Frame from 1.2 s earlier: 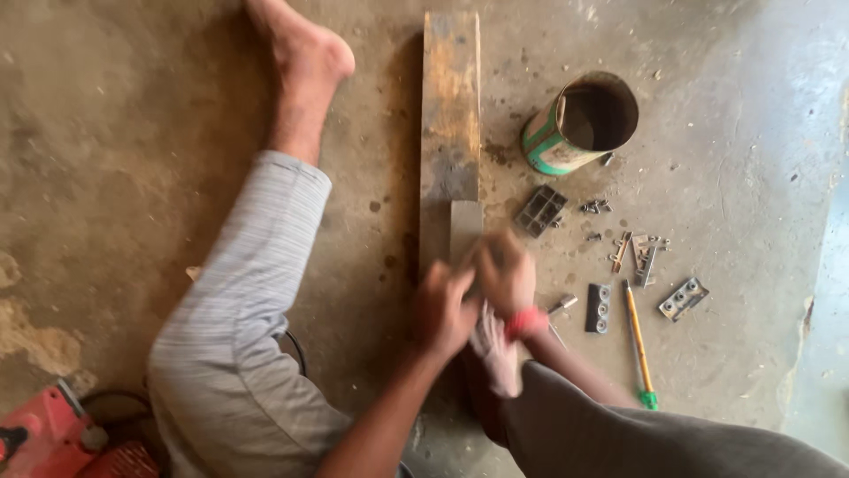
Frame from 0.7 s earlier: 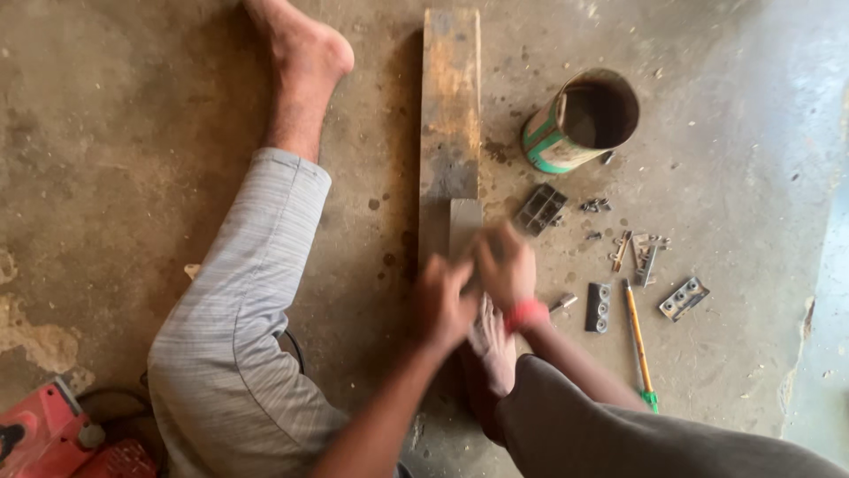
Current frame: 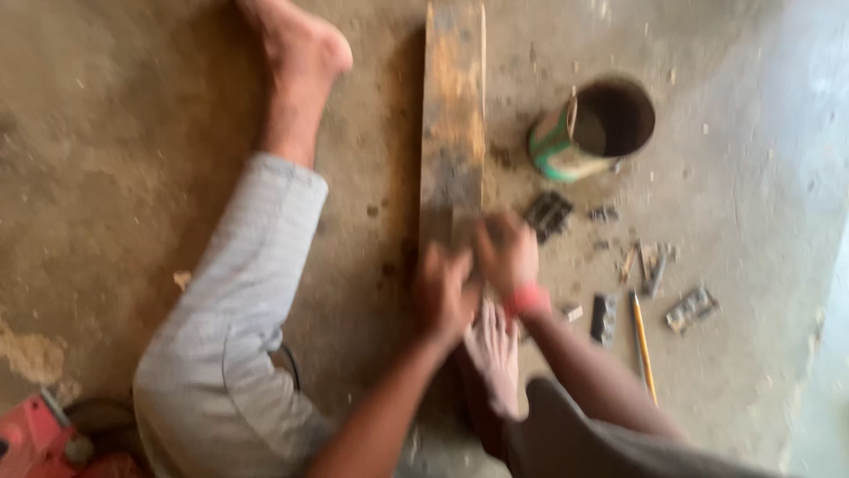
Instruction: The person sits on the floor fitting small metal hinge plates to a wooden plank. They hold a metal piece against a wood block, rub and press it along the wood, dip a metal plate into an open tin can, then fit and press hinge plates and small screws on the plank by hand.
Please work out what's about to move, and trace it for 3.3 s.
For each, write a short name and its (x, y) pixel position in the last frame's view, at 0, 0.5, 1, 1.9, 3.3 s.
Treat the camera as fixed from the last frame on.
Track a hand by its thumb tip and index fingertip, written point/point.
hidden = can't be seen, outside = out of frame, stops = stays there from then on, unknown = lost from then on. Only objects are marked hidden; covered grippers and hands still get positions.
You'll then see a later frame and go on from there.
thin flat metal blade: (468, 242) (469, 240) (472, 234) (473, 260) (469, 268)
left hand: (476, 269)/(474, 244) (476, 276)/(472, 242) (479, 268)/(475, 246) (482, 300)/(481, 261) (473, 308)/(479, 270)
right hand: (476, 223)/(480, 220) (477, 223)/(481, 219) (484, 218)/(488, 215) (486, 244)/(489, 236) (485, 255)/(486, 249)

